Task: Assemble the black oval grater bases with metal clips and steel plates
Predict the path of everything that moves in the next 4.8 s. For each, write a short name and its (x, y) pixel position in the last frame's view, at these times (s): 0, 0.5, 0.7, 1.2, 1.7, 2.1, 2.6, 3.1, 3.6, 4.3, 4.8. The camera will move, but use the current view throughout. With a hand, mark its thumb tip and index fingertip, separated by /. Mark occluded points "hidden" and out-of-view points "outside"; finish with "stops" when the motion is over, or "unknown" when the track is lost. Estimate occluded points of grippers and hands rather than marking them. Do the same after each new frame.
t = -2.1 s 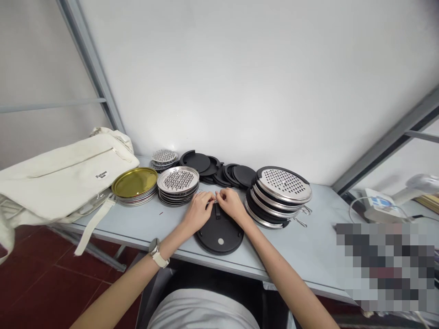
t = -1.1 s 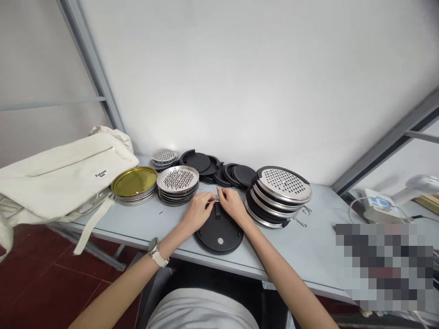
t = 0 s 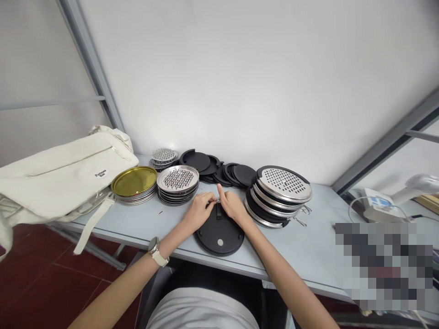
right hand: (217, 187)/(220, 203) (220, 196)/(217, 190) (226, 199)/(219, 187) (223, 200)/(217, 186) (223, 203)/(218, 188) (218, 192)/(221, 207) (220, 193)/(221, 203) (219, 193)/(221, 204) (219, 196)/(219, 194) (218, 193)/(220, 203) (218, 196)/(218, 197)

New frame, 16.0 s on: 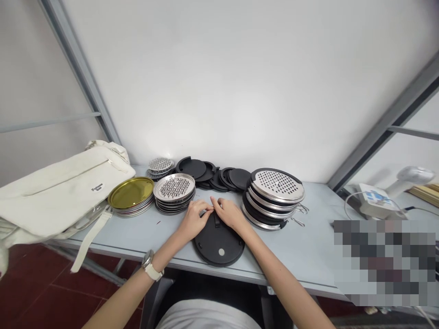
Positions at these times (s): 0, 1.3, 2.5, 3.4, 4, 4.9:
right hand: (212, 199)/(217, 210) (214, 201)/(215, 204) (216, 202)/(216, 203) (215, 201)/(216, 203) (217, 204)/(213, 193) (219, 206)/(212, 193)

